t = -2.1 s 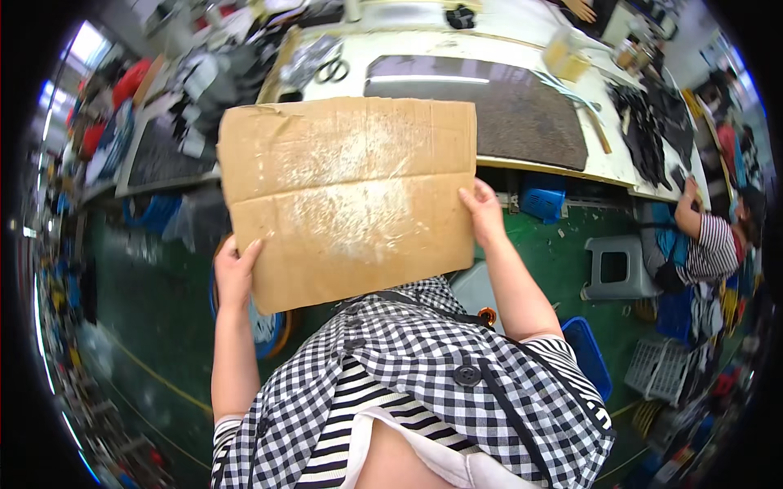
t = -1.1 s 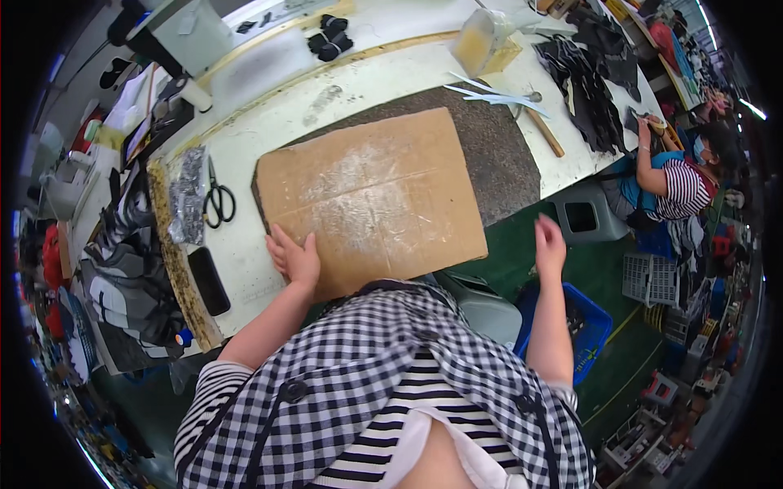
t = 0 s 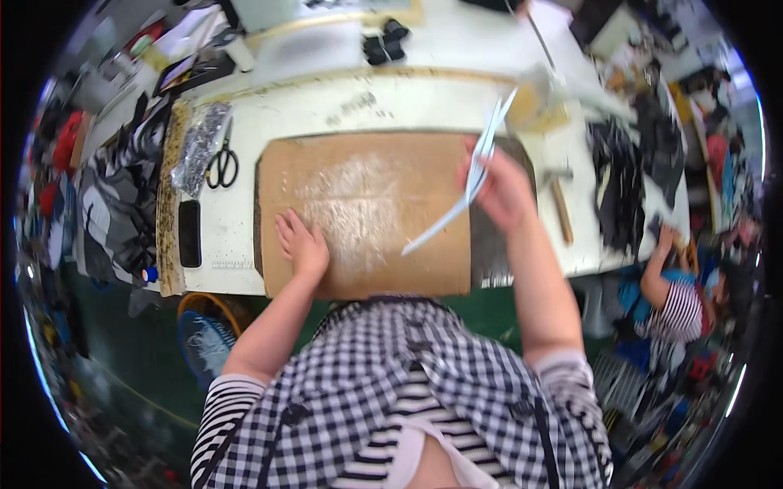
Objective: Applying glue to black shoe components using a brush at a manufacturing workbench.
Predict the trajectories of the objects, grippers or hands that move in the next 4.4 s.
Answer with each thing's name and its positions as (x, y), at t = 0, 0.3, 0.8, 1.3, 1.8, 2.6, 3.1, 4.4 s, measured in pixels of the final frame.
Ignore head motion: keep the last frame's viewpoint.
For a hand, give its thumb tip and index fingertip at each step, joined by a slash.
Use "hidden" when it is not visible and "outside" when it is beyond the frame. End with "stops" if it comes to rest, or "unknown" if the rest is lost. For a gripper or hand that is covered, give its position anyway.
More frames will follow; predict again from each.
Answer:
brown cardboard sheet: (367, 214) (367, 214) (367, 214) (367, 214) (367, 214) (357, 242) (398, 254) (401, 249)
bunch of light blue strips: (477, 171) (390, 222) (261, 290) (212, 377) hidden hidden hidden hidden
yellowish plastic glue container: (536, 103) (536, 103) (536, 103) (536, 103) (536, 103) (536, 103) (536, 103) (512, 128)
left hand: (311, 222)/(284, 205) (345, 221)/(363, 216) (243, 324)/(252, 321) (196, 382)/(197, 379) (289, 375)/(293, 373) (271, 259)/(255, 253) (314, 270)/(284, 249) (366, 173)/(352, 142)
right hand: (482, 154)/(468, 144) (370, 237)/(352, 238) (224, 284)/(221, 279) (200, 368)/(204, 352) (300, 388)/(308, 381) (459, 287)/(475, 271) (493, 295)/(503, 283) (539, 87)/(537, 93)

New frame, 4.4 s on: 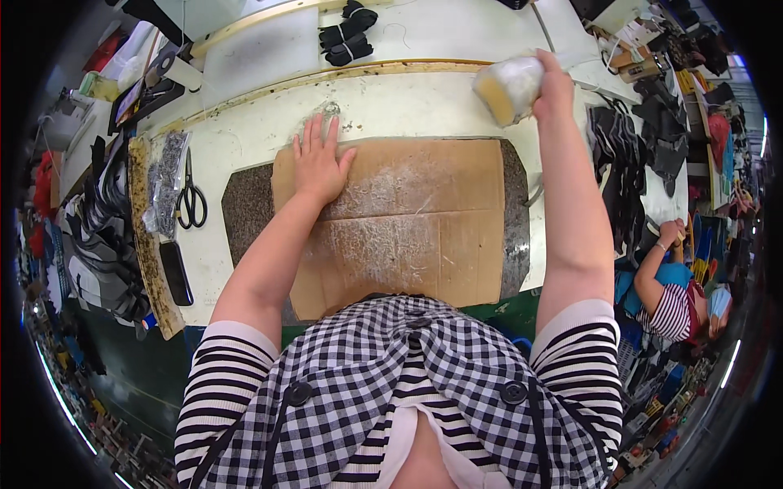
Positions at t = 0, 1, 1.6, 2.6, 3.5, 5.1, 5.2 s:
yellowish plastic glue container: (509, 92) (475, 106) (468, 117) (460, 112) stops
white cone-shaped cap: hidden (481, 145) (543, 193) (478, 61) (474, 99) stops
left hand: (351, 149)/(333, 118) (478, 81)/(487, 61) (500, 91)/(503, 72) (304, 238)/(312, 223) (314, 264)/(311, 237) (348, 378)/(335, 371) (346, 380)/(335, 374)
right hand: (538, 49)/(536, 55) (457, 140)/(468, 133) (549, 199)/(561, 189) (467, 50)/(480, 46) (382, 305)/(362, 285) (420, 297)/(425, 302) (400, 313)/(407, 317)

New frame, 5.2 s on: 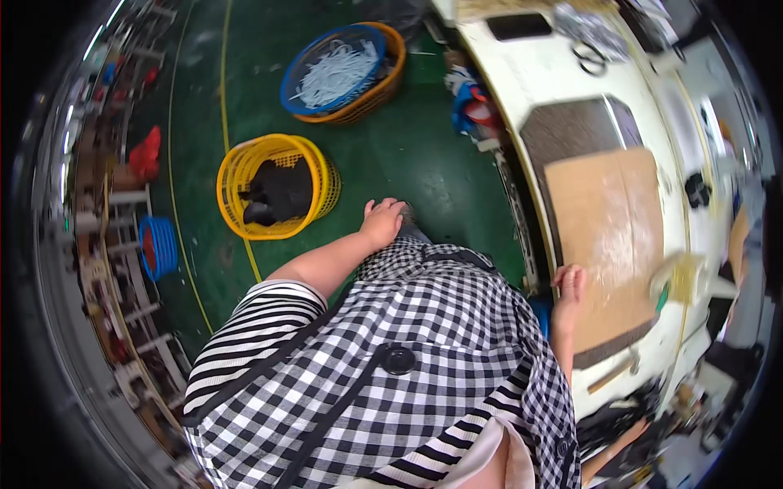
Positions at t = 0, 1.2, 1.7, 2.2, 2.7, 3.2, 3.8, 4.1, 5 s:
yellow plastic basket: (278, 187) (278, 187) (286, 192) (305, 186) (318, 182) (335, 181) stops
large pile of black shoe pieces: (283, 191) (283, 191) (283, 191) (303, 174) (315, 169) (345, 172) (350, 173) (357, 170) (366, 174)
left hand: (402, 221)/(405, 206) (386, 254)/(382, 256) (429, 270)/(410, 268) (381, 248)/(378, 252) (345, 192)/(328, 194) (356, 193)/(341, 186) (355, 190)/(341, 193) (374, 184)/(362, 171) (369, 181)/(358, 169)
right hand: (576, 274)/(568, 281) (424, 160)/(430, 157) (327, 185)/(339, 180) (369, 163)/(371, 157) (382, 155)/(370, 138) (376, 157)/(390, 139) (379, 158)/(394, 142) (386, 154)/(396, 142) (391, 157)/(394, 152)

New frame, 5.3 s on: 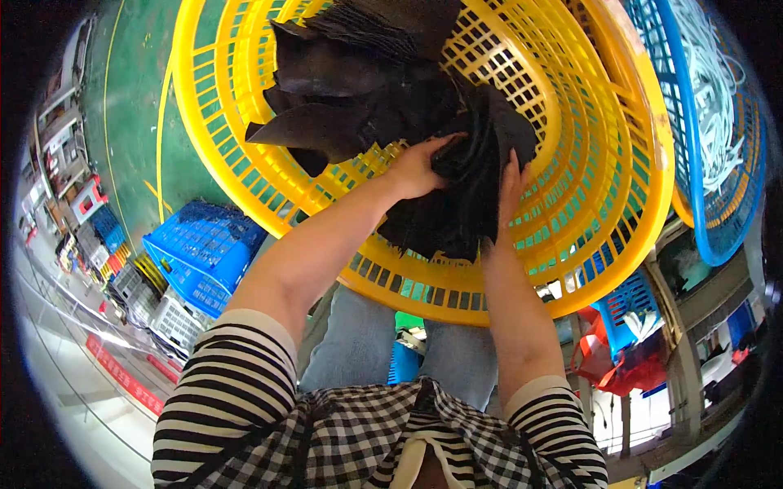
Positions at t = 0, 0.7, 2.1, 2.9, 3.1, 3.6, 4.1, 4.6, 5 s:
large pile of black shoe pieces: (465, 177) (245, 369) outside (542, 484) stops
left hand: (450, 185)/(463, 136) (223, 364)/(207, 315) outside outside outside (551, 488)/(591, 481) outside outside outside
right hand: (509, 165)/(512, 149) outside/(338, 472) outside/(566, 484) (476, 476)/(481, 474) (455, 488)/(457, 486) outside outside outside outside/(438, 482)

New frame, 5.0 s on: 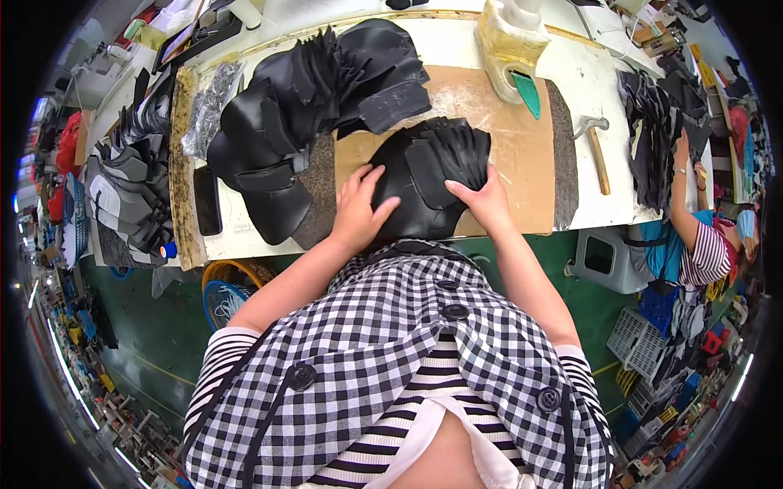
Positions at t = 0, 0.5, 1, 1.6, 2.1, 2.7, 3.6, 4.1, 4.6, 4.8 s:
green glue brush: (527, 94) (527, 94) (527, 94) (528, 74) (534, 119) (505, 147) (524, 142) (533, 145) (500, 134) (502, 147)
small stack of black shoe pieces: (426, 177) (439, 178) (375, 190) (383, 185) stops
black leather shoe piece: hidden hidden hidden (463, 160) (468, 161) (471, 160) (512, 158) stops
black leather shoe piece: hidden hidden hidden hidden hidden hidden (372, 202) (451, 170) stops
left hand: (390, 201)/(379, 166) (419, 182)/(394, 157) (385, 185)/(366, 172) (476, 153)/(469, 151) (472, 156)/(460, 152) (471, 161)/(456, 147) (371, 174)/(350, 172) (459, 161)/(442, 155) (463, 163)/(447, 156) (459, 168)/(445, 159)
right hand: (452, 182)/(476, 163) (451, 170)/(450, 145) (432, 179)/(428, 164) (532, 69)/(535, 64) (545, 111)/(544, 105) (509, 143)/(512, 131) (529, 134)/(534, 125) (541, 140)/(544, 134) (499, 142)/(505, 133) (499, 142)/(504, 132)

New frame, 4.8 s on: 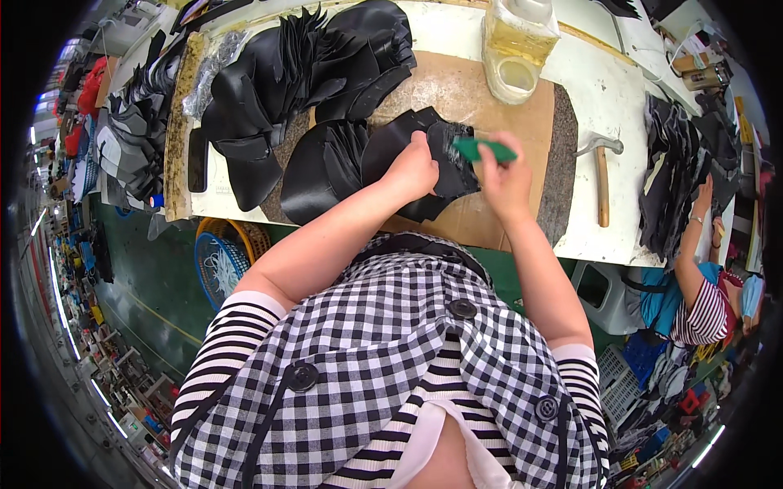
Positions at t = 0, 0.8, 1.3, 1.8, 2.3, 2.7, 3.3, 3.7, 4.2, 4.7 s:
green glue brush: (482, 149) (500, 172) (480, 139) (499, 187) (483, 167) (485, 168) (461, 167) (452, 148) (486, 193) (497, 188)
black leather shoe piece: (409, 161) (407, 165) (407, 164) (404, 168) (428, 152) stops
black leather shoe piece: hidden hidden hidden hidden (317, 187) (389, 168) (395, 172) stops
left hand: (436, 164)/(424, 153) (436, 165)/(424, 149) (436, 164)/(424, 148) (435, 175)/(425, 149) (324, 169)/(310, 170) (430, 145)/(416, 132) (429, 163)/(416, 154) (430, 161)/(416, 153) (431, 182)/(420, 141) (434, 182)/(422, 140)
right hand: (480, 143)/(487, 133) (495, 171)/(506, 160) (482, 140)/(491, 132) (500, 183)/(511, 178) (479, 165)/(488, 157) (482, 166)/(493, 157) (461, 153)/(463, 143) (457, 141)/(456, 131) (488, 199)/(483, 192) (492, 186)/(495, 179)

